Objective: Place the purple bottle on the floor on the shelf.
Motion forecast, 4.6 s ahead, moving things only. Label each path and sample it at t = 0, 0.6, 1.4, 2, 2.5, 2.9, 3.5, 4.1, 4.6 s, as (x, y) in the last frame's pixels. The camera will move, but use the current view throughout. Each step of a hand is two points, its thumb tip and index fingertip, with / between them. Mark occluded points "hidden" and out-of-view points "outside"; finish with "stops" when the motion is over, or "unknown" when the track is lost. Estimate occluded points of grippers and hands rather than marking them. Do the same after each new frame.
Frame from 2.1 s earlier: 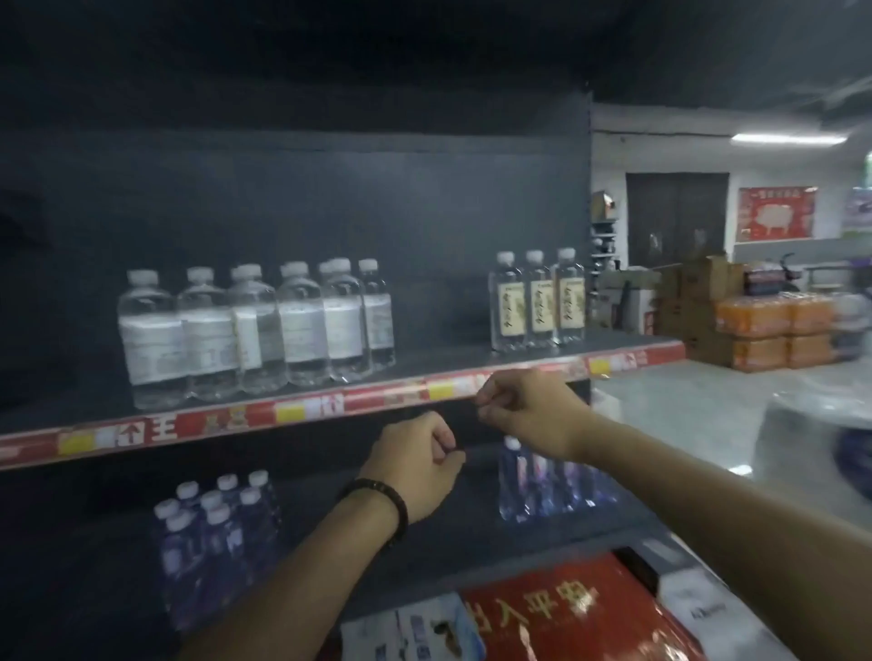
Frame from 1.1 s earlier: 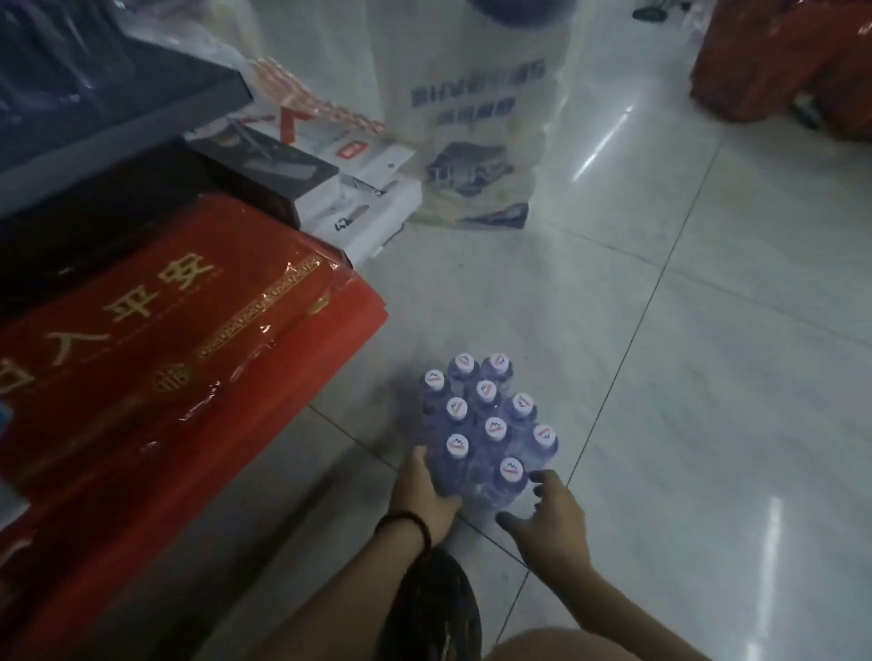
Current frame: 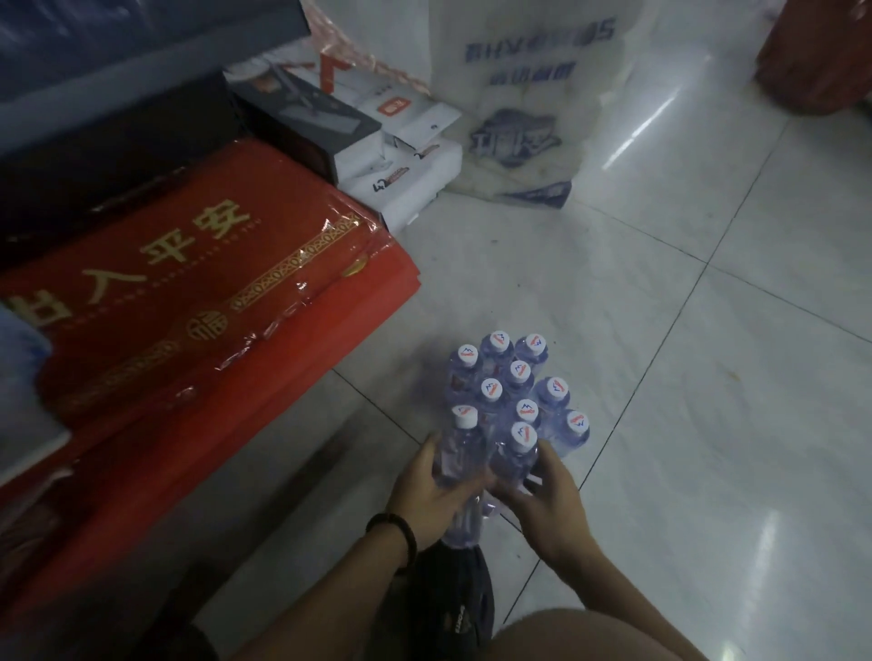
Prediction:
purple water bottle: (462, 477) outside hidden hidden hidden hidden hidden hidden hidden
purple water bottle: (511, 467) outside hidden hidden hidden hidden hidden hidden hidden
purple water bottle: (520, 423) hidden hidden hidden hidden hidden (531, 428) (538, 457) (463, 463)
purple water bottle: (565, 436) hidden hidden hidden hidden hidden (568, 437) (575, 453) (526, 432)
left hand: (492, 474)/(470, 432) outside unknown
right hand: (485, 476)/(505, 442) outside unknown

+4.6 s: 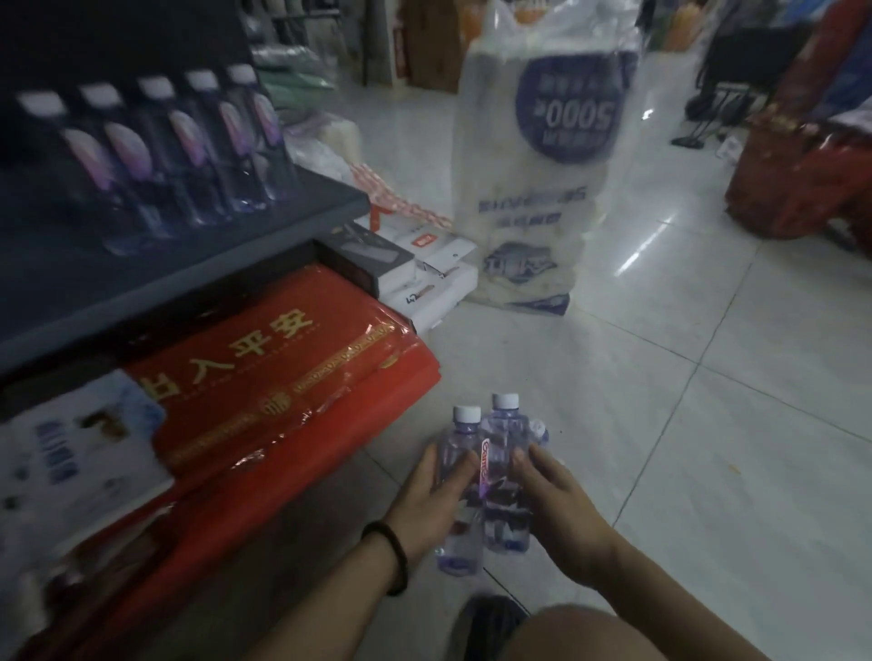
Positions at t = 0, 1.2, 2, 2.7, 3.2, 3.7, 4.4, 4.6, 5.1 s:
purple water bottle: (462, 492) outside outside outside stops
purple water bottle: (507, 474) outside outside outside stops
purple water bottle: (492, 485) (492, 485) (492, 485) (492, 485) (492, 485) (496, 486) (479, 511) (443, 496) (96, 407)
purple water bottle: (547, 486) (547, 486) (547, 486) (547, 486) (547, 486) (547, 488) (540, 498) (501, 479) (144, 393)
left hand: (476, 449)/(475, 430) outside outside outside (469, 509)/(458, 499) (528, 485)/(488, 466) (484, 499)/(474, 487) (449, 454)/(462, 453) (103, 372)/(89, 340)
right hand: (515, 450)/(493, 447) outside outside outside (569, 483)/(566, 471) (546, 512)/(547, 468) (512, 493)/(523, 477) (474, 449)/(474, 452) (143, 400)/(126, 353)

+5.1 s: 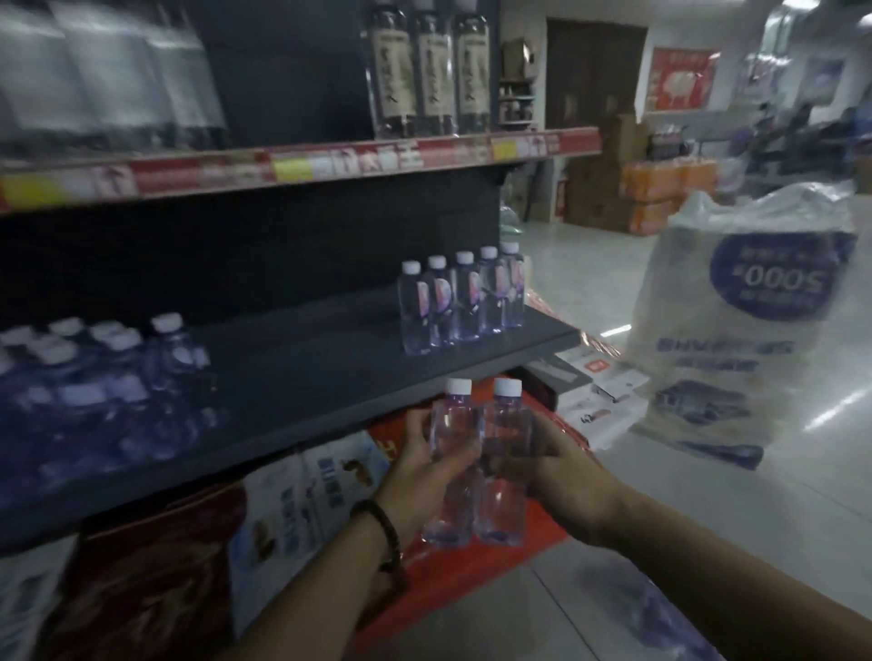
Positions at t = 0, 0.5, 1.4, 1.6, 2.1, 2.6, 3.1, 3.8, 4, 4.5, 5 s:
purple water bottle: (452, 463) (242, 377) (186, 379) stops
purple water bottle: (504, 463) (309, 382) (239, 366) (232, 364) (223, 360) stops
purple water bottle: (656, 601) (656, 601) (656, 601) (656, 601) (656, 601) (656, 601) (660, 603) (653, 635) (613, 587) (416, 438) (246, 370)
purple water bottle: (713, 640) (713, 640) (713, 640) (713, 640) (713, 640) (713, 640) (716, 637) (697, 636) (661, 603) (464, 441) (298, 366)
left hand: (482, 444)/(455, 419) (257, 367)/(237, 348) (209, 412)/(162, 394) (204, 425)/(171, 404) (412, 430)/(405, 431) (667, 646)/(640, 622) (697, 628)/(655, 590) (661, 625)/(642, 603) (627, 552)/(624, 551) (441, 426)/(415, 398) (273, 362)/(232, 344)
right hand: (492, 467)/(480, 433) (284, 386)/(298, 353) (232, 390)/(223, 351) (238, 397)/(213, 364) (470, 437)/(448, 436) (758, 658)/(767, 652) (697, 636)/(725, 636) (679, 654)/(694, 623) (642, 573)/(644, 565) (451, 445)/(451, 404) (285, 369)/(297, 340)

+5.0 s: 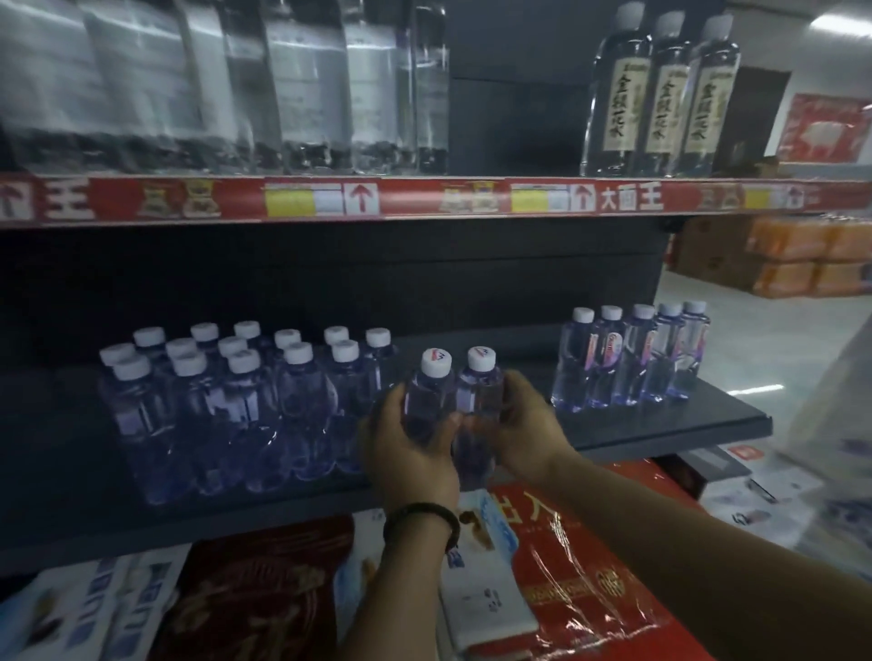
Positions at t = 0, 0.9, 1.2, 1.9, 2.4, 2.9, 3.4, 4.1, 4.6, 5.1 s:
purple water bottle: (429, 413) (393, 398) (394, 407) stops
purple water bottle: (477, 416) (425, 389) stops
purple water bottle: outside outside outside outside outside outside outside (517, 404) (482, 385) (482, 391)
purple water bottle: outside outside outside outside outside outside outside (585, 397) (546, 384) (546, 382)
left hand: (454, 408)/(415, 380) (409, 431)/(377, 407) (508, 449)/(497, 435) outside outside outside outside/(854, 597) (542, 401)/(508, 369) (503, 380)/(480, 358) (552, 412)/(536, 390)
right hand: (463, 417)/(477, 386) (427, 422)/(432, 386) (526, 462)/(519, 451) outside outside outside outside (572, 405)/(576, 380) (532, 395)/(543, 365) (558, 411)/(550, 392)

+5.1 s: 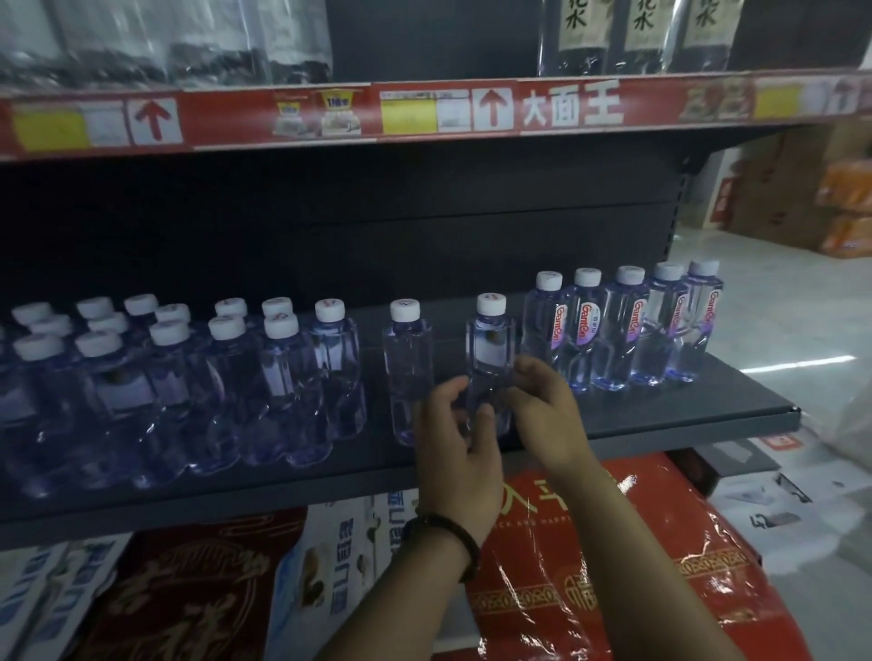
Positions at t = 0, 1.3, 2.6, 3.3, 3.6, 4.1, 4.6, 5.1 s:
purple water bottle: (410, 372) (410, 372) (410, 372) (410, 372) (412, 373) (437, 373) (506, 371) (614, 361)
purple water bottle: (490, 364) (595, 361) (723, 342) stops
left hand: (483, 403)/(468, 375) (592, 383)/(615, 379) (713, 380)/(703, 352) (408, 411)/(390, 388) (416, 411)/(400, 379) (426, 421)/(439, 382) (502, 387)/(506, 377) (603, 394)/(611, 377)
right hand: (507, 399)/(499, 375) (588, 401)/(620, 362) (723, 382)/(751, 368) (462, 412)/(466, 402) (448, 400)/(444, 375) (459, 412)/(453, 375) (530, 402)/(538, 382) (630, 395)/(652, 358)

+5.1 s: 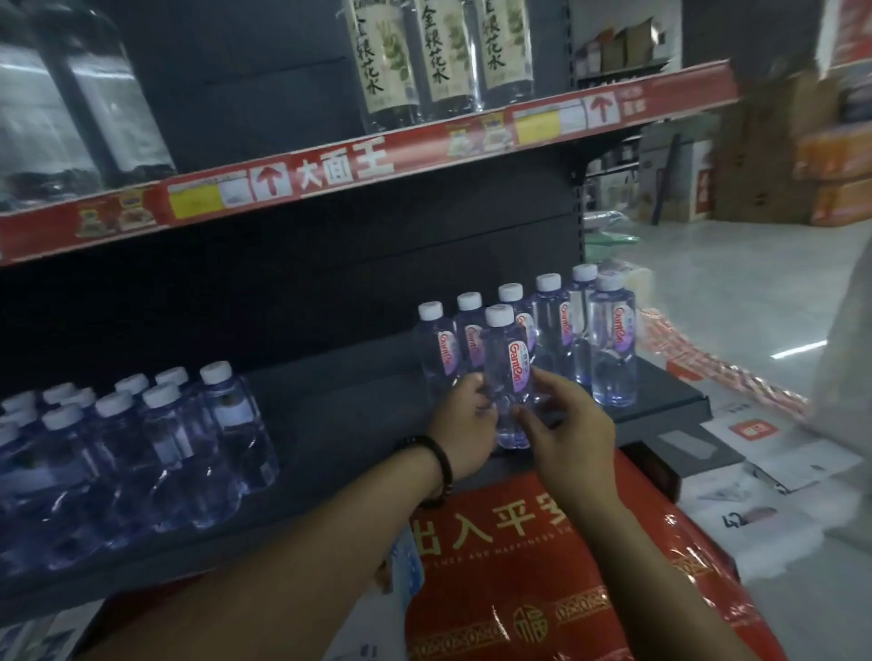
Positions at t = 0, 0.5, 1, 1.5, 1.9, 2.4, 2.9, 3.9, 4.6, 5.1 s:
purple water bottle: (240, 429) (240, 429) (240, 429) (240, 429) (240, 429) (263, 428) (358, 409) (529, 365) stops
purple water bottle: (508, 377) (564, 354) (568, 351) stops
left hand: (490, 412)/(501, 394) (556, 390)/(546, 349) (543, 394)/(535, 359) (277, 452)/(288, 432) (214, 490)/(222, 448) (238, 488)/(231, 440) (339, 452)/(369, 413) (502, 409)/(519, 385) (387, 424)/(399, 401) (159, 497)/(152, 463)
right hand: (513, 410)/(529, 369) (578, 380)/(596, 348) (580, 374)/(600, 357) (332, 453)/(324, 454) (262, 465)/(276, 422) (272, 464)/(277, 436) (366, 443)/(371, 409) (528, 403)/(551, 369) (452, 393)/(444, 392) (228, 488)/(224, 467)

